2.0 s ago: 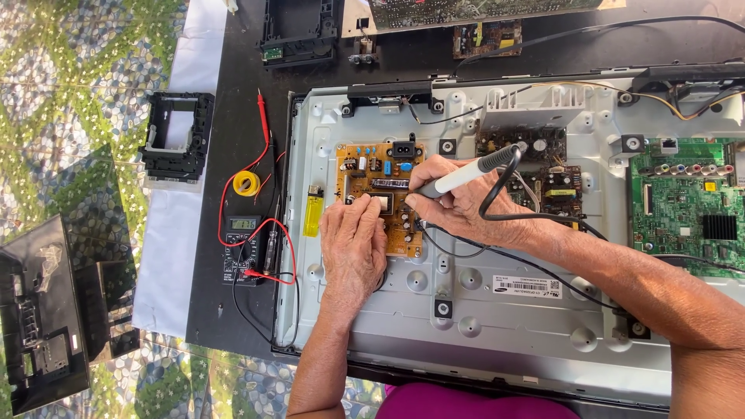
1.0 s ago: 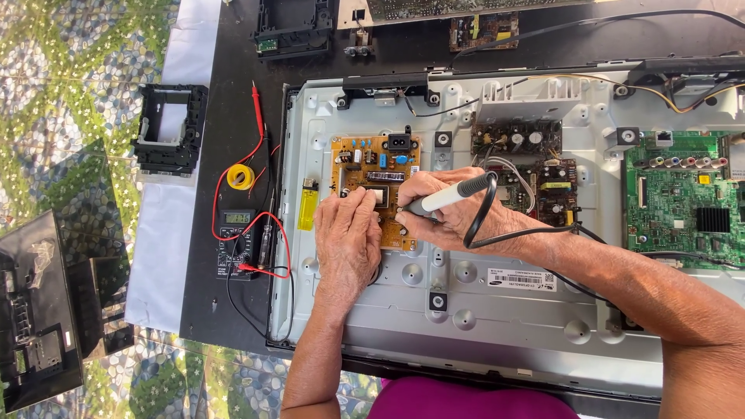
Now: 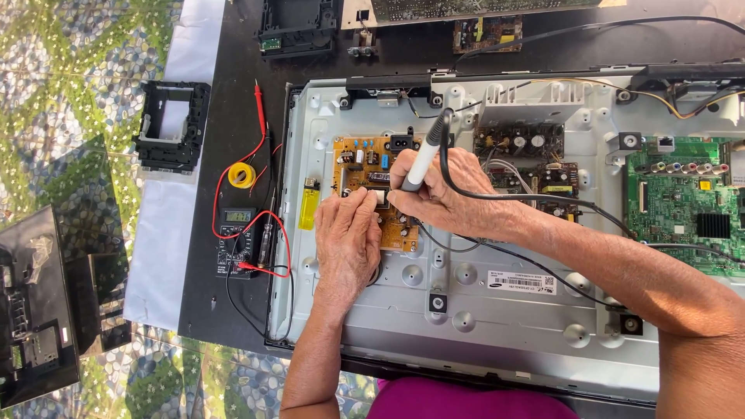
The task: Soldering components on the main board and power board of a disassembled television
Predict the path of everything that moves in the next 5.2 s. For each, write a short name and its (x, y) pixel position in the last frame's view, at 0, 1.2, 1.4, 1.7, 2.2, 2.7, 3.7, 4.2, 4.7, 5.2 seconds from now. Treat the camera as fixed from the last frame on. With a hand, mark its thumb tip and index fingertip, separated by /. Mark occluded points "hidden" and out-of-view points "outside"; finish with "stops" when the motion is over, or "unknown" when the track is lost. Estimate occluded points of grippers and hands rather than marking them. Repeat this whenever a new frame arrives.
white and grey soldering iron: (424, 161) (450, 168) (445, 174) (455, 165) (485, 164) (505, 170) (514, 174) (506, 183) (582, 171) outside
right hand: (385, 193)/(411, 190) (401, 192)/(400, 188) (395, 196)/(407, 195) (405, 190)/(405, 185) (431, 201)/(432, 193) (447, 192)/(441, 186) (456, 191)/(451, 183) (451, 201)/(448, 192) (494, 193)/(491, 184) (666, 248)/(670, 223)

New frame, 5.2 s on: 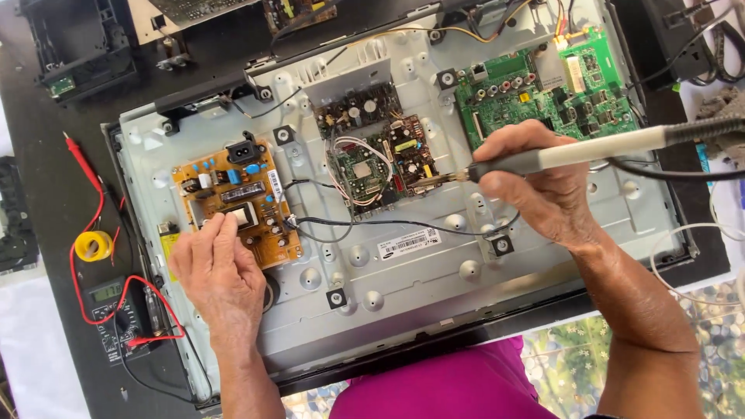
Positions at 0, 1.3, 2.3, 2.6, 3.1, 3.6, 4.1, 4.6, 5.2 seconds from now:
white and grey soldering iron: (582, 151) (666, 153) (573, 138) (542, 139) (532, 165) (542, 164) (576, 166) (573, 160) (570, 162)
left hand: (228, 238)/(234, 213) (285, 313)/(239, 284) unknown
right hand: (485, 179)/(482, 154) (620, 143)/(601, 138) (482, 162)/(483, 146) (455, 163)/(458, 152) (444, 177)/(451, 170) (454, 173)/(460, 165) (477, 166)/(486, 154) (488, 168)/(492, 154) (494, 166)/(499, 152)

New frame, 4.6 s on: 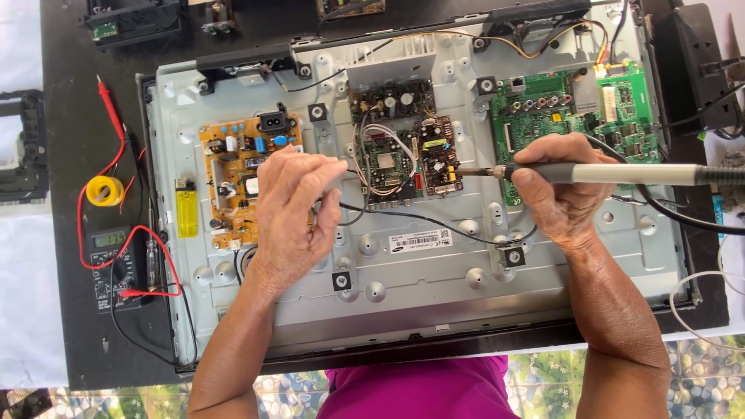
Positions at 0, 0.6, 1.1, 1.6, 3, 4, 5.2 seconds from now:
white and grey soldering iron: (605, 173) (601, 175) (598, 178) (597, 183) (665, 208) (744, 252) (695, 224)
black cable with white connectors: (430, 220) (430, 220) (429, 218) (430, 209) (434, 223) (438, 264) (410, 356)
left hand: (333, 187)/(344, 168) (300, 209)/(309, 196) (308, 188)/(316, 195) (301, 188)/(322, 196) (456, 241)/(473, 228) (508, 259)/(508, 267) (447, 349)/(452, 367)
right hand: (519, 169)/(525, 157) (525, 168)/(530, 157) (523, 172)/(529, 160) (519, 176)/(527, 163) (580, 201)/(577, 183) (689, 231)/(671, 220) (668, 221)/(655, 201)

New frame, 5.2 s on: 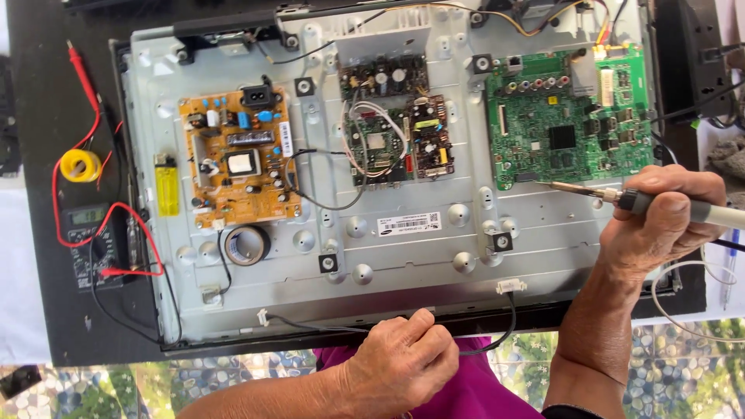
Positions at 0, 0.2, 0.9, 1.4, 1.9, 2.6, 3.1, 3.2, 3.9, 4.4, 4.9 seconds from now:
white and grey soldering iron: (693, 211) (683, 210) (667, 208) (673, 210) (678, 206) (675, 206) (655, 188) (644, 182) (592, 150) (583, 137) (569, 79)
black cable with white connectors: (402, 338) (382, 337) (385, 344) (383, 330) (398, 324) (399, 316) (399, 316) (397, 317) (409, 310) stops
left hand: (439, 331)/(443, 348) (420, 334)/(424, 346) (420, 344)/(419, 352) (421, 327)/(418, 336) (447, 322)/(434, 336) (441, 314)/(442, 315) (447, 323)/(452, 321) (448, 328)/(453, 325) (385, 193)/(378, 165) (384, 190)/(370, 112) (386, 125)/(370, 76)
right hand: (667, 207)/(654, 187) (657, 201)/(648, 184) (641, 198)/(626, 184) (643, 207)/(630, 187) (650, 195)/(632, 181) (646, 190)/(629, 184) (595, 170)/(591, 164) (566, 171)/(578, 156) (511, 137)/(523, 123) (495, 120)/(510, 106) (491, 71)/(500, 60)

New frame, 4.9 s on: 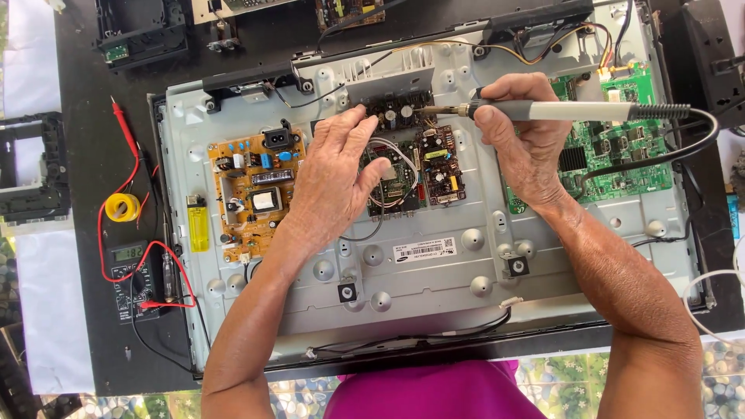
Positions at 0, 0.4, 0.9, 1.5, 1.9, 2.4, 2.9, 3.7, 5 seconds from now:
white and grey soldering iron: (559, 111) (551, 117) (540, 126) (526, 141) (531, 131) stops
left hand: (388, 161)/(371, 116) (394, 165)/(383, 125) (389, 161)/(385, 120) (393, 164)/(388, 118) (385, 160)/(388, 120) (378, 160)/(389, 121) (360, 146)/(370, 117) (361, 152)/(378, 138) (362, 154)/(380, 120)
right hand: (482, 108)/(491, 96) (478, 106)/(489, 97) (466, 115)/(479, 110) (458, 120)/(474, 112) (463, 119)/(476, 115) stops

